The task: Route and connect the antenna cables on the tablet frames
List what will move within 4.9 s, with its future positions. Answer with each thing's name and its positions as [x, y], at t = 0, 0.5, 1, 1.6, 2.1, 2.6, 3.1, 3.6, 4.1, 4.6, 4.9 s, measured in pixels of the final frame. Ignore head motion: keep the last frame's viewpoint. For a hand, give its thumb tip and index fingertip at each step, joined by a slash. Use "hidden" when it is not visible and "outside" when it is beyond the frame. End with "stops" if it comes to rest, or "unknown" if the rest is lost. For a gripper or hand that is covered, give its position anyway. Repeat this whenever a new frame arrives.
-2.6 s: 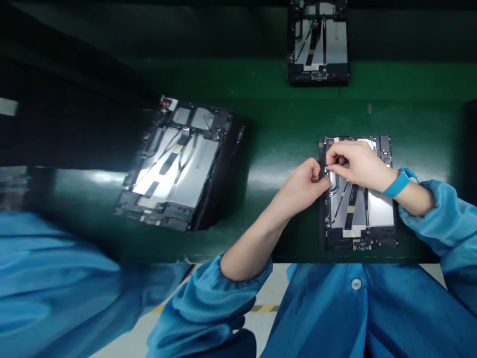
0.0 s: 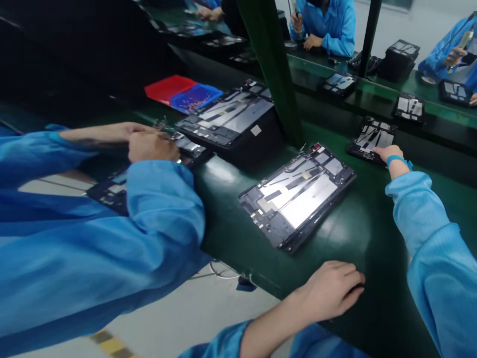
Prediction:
open black tablet frame: [373, 139] [392, 137] [424, 274] [426, 278] stops
left hand: [361, 294]/[363, 290] [355, 274]/[359, 280] [384, 271]/[386, 277] [402, 278]/[394, 275] [381, 275]/[383, 275] [389, 234]/[391, 228] [398, 241]/[396, 231] [396, 242]/[396, 232] [393, 233]/[395, 240] [397, 233]/[401, 240] [411, 258]/[408, 248]
right hand: [372, 146]/[381, 148] [393, 146]/[401, 142] [450, 305]/[452, 276] [416, 213]/[413, 216] [422, 232]/[418, 233] [431, 249]/[426, 244] [432, 262]/[427, 262] [433, 265]/[429, 266] [437, 267]/[431, 264] [446, 253]/[445, 247] [443, 254]/[433, 249]

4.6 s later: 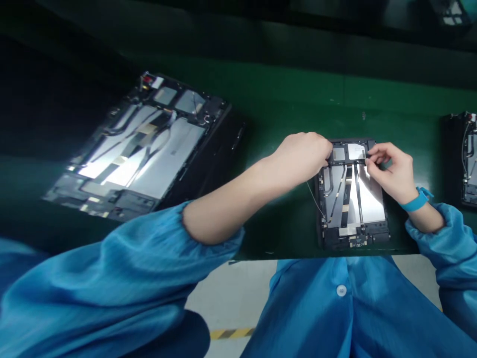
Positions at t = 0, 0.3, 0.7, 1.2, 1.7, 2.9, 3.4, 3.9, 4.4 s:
left hand: [319, 163]/[324, 168] [338, 180]/[338, 172] [346, 173]/[347, 172] [362, 160]/[363, 166] [369, 160]/[374, 160] [363, 156]/[365, 159] [291, 196]/[294, 201] [312, 211]/[304, 169] [316, 214]/[311, 179]
right hand: [369, 163]/[366, 157] [368, 165]/[358, 164] [376, 165]/[378, 160] [376, 164]/[382, 159] [376, 159]/[387, 155] [370, 163]/[374, 153] [339, 176]/[338, 163] [333, 193]/[332, 203] [325, 180]/[321, 190]

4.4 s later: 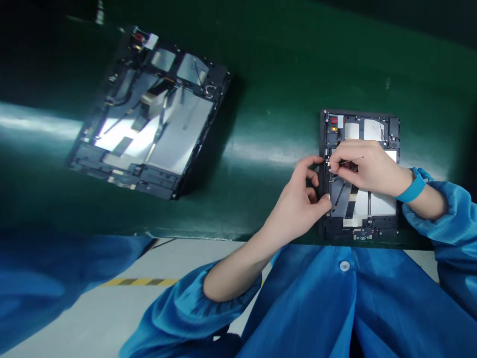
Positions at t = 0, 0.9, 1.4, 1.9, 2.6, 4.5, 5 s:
left hand: [327, 199]/[323, 162] [327, 182]/[319, 166] [323, 169]/[312, 166] [322, 162]/[310, 152] [336, 140]/[317, 136] unknown
right hand: [338, 166]/[334, 176] [337, 159]/[330, 168] [336, 147]/[330, 153] [337, 136]/[329, 136] [352, 130]/[340, 126] unknown

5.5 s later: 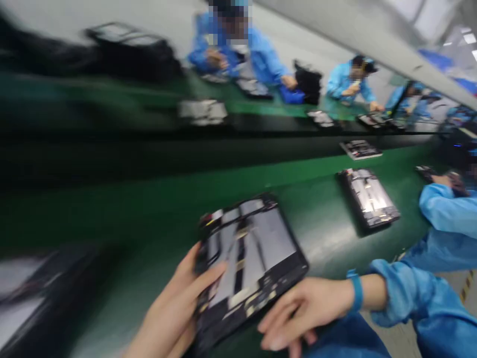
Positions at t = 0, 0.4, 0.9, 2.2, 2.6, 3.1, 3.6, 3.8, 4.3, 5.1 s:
open black tablet frame: [246, 266] [290, 287] [289, 283] [287, 284] [287, 284] [287, 284] [285, 286] [282, 288] [281, 290] [284, 287]
left hand: [230, 254]/[223, 235] [259, 314]/[252, 289] [251, 327]/[261, 325] [239, 283]/[228, 281] [234, 274]/[235, 284] [254, 271]/[254, 270] [263, 288]/[270, 273] [280, 255]/[284, 249] [286, 242]/[292, 243] [285, 235]/[289, 241]
right hand: outside [288, 225]/[296, 222] [262, 224]/[278, 223] [284, 262]/[283, 272] [288, 261]/[285, 267] [293, 236]/[287, 239] [301, 240]/[305, 233] [297, 241]/[306, 231] [303, 236]/[311, 229] [294, 241]/[297, 225]

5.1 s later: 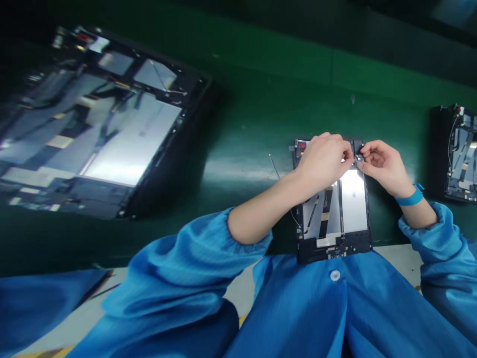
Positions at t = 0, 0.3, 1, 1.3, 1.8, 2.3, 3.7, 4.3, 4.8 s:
open black tablet frame: [332, 199] [331, 198] [334, 196] [334, 196] [334, 196] [334, 196] [334, 196] [334, 196] [345, 208]
left hand: [346, 156]/[347, 163] [347, 156]/[347, 164] [276, 204]/[282, 211] [282, 211]/[301, 187] [302, 222]/[300, 189] [304, 214]/[293, 190] [299, 185]/[286, 170] [312, 168]/[290, 161] [312, 189]/[309, 175]
right hand: [354, 166]/[362, 153] [352, 167]/[365, 154] [331, 178]/[331, 165] [316, 211]/[317, 220] [307, 179]/[304, 190] [305, 177]/[304, 187] [309, 161]/[299, 160] [316, 158]/[305, 154] [354, 200]/[368, 159]

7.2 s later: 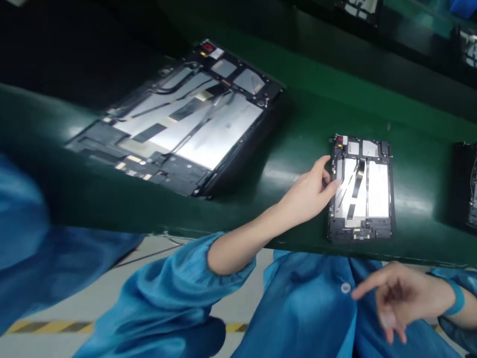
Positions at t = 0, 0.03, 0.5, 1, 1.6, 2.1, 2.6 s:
left hand: [337, 182]/[332, 160] [336, 185]/[333, 164] [343, 196]/[347, 198] [325, 201]/[322, 201] [335, 162]/[336, 160] [339, 168]/[335, 159] [337, 166]/[336, 158]
right hand: [378, 323]/[349, 304] [381, 302]/[357, 287] [353, 131]/[356, 140] [353, 136]/[355, 142] [362, 158]/[363, 162] [363, 149]/[368, 160] [363, 150]/[366, 159]

